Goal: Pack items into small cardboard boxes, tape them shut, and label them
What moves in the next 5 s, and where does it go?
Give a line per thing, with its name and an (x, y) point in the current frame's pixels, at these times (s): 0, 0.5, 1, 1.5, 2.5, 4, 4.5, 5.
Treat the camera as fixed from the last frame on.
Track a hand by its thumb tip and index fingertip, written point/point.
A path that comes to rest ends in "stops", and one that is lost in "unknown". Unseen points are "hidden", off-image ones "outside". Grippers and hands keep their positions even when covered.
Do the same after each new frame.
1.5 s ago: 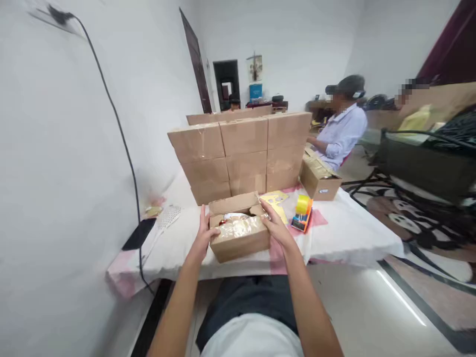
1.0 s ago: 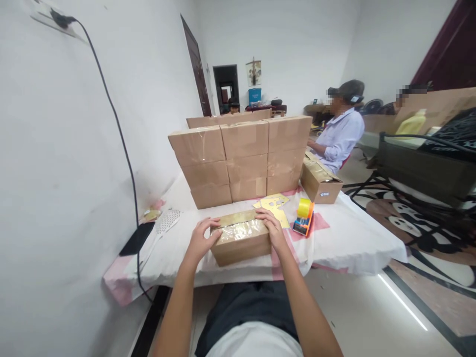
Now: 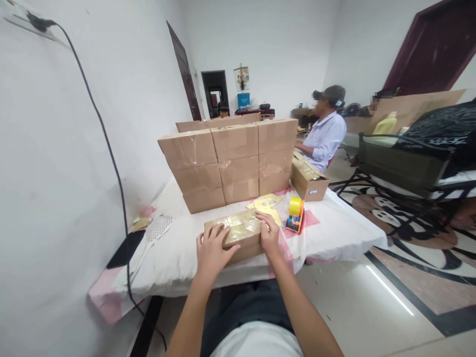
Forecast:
small cardboard box with taped flaps: (235, 236) (236, 235) (223, 229) (224, 228) (221, 228) stops
orange tape dispenser with yellow roll: (295, 215) (295, 215) (295, 215) (291, 211) (286, 241) (295, 241) (304, 235) (302, 226)
strip of clear tape: hidden hidden hidden hidden hidden hidden (272, 250) (252, 237)
left hand: (234, 243)/(230, 229) (234, 243)/(230, 229) (219, 230)/(215, 221) (222, 231)/(219, 223) (287, 251)/(285, 256) (292, 259)/(286, 266) (272, 249)/(269, 255) (256, 242)/(252, 235)
right hand: (263, 221)/(256, 218) (265, 225)/(259, 220) (325, 211)/(322, 212) (288, 207)/(291, 211) (297, 232)/(287, 234) (307, 225)/(299, 229) (321, 215)/(306, 219) unknown

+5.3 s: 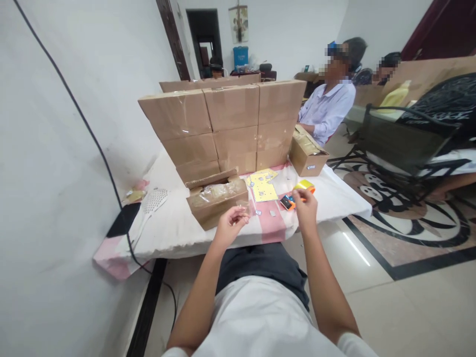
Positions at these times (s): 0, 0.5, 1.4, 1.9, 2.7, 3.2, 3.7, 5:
small cardboard box with taped flaps: (216, 199) (216, 199) (219, 202) (224, 199) (220, 200) (212, 201) (205, 201) (210, 200)
strip of clear tape: (246, 212) (228, 212) (193, 190) (197, 191) hidden hidden hidden hidden
small blue-edged label sticker: hidden hidden hidden hidden hidden hidden (256, 183) (271, 190)
left hand: (251, 217)/(246, 210) (230, 218)/(232, 215) (188, 194)/(197, 188) (197, 198)/(191, 184) (190, 202)/(192, 193) (185, 204)/(188, 195) (179, 207)/(182, 196) (269, 191)/(269, 192)
right hand: (294, 191)/(294, 192) (228, 207)/(232, 215) (189, 192)/(198, 192) (200, 185)/(201, 173) (274, 179)/(272, 179) (254, 182)/(251, 184) (256, 182)/(255, 180) (275, 185)/(275, 183)

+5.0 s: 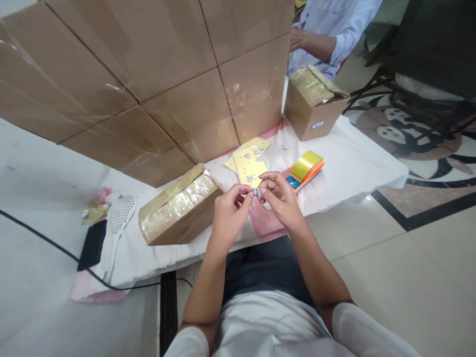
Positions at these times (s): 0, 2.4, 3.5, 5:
small blue-edged label sticker: (255, 192) (230, 179) (221, 195) (218, 200)
left hand: (253, 194)/(253, 194) (247, 214)/(247, 204) (185, 210)/(179, 188) (188, 213)/(179, 191)
right hand: (259, 189)/(260, 180) (234, 178)/(236, 176) (223, 196)/(216, 190) (222, 197)/(214, 182)

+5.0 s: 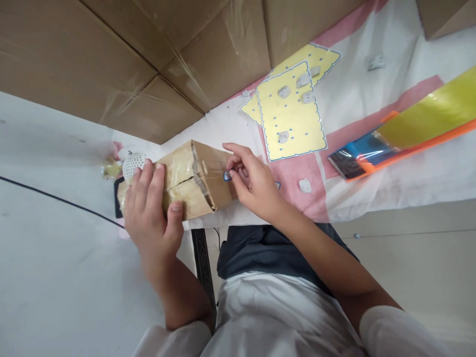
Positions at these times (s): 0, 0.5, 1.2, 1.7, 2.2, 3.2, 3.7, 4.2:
small cardboard box with taped flaps: (186, 181) (189, 178) (189, 174) (189, 177) (178, 185) (182, 198) (205, 178) outside
left hand: (178, 199)/(162, 163) (177, 195)/(164, 160) (175, 187)/(165, 157) (174, 188)/(164, 156) (176, 187)/(164, 156) (181, 196)/(174, 168) (155, 216)/(155, 208) (192, 197)/(194, 189)
right hand: (234, 172)/(219, 147) (227, 174)/(222, 173) (231, 182)/(223, 182) (240, 172)/(227, 157) (238, 182)/(228, 155) (222, 223)/(226, 151) (253, 223)/(318, 147) unknown

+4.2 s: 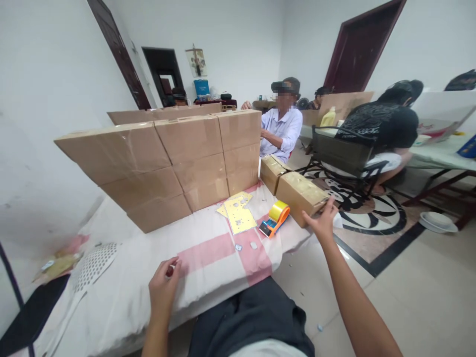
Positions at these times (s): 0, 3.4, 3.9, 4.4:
small cardboard box with taped flaps: (301, 197) (279, 177) stops
right hand: (304, 210)/(337, 195) (293, 204)/(292, 204) stops

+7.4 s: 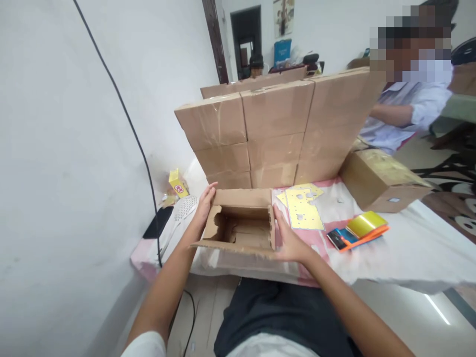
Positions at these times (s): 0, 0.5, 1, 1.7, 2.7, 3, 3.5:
small open cardboard box: (238, 226) (244, 217) (247, 222) (245, 224) (244, 222) (243, 220) (244, 224)
yellow product carton: (178, 182) (189, 184) (209, 188) (242, 224) (242, 217) (248, 221) (244, 224)
right hand: (265, 255)/(274, 206) (264, 248)/(278, 210) (277, 239)/(270, 214) (282, 226)/(279, 228) stops

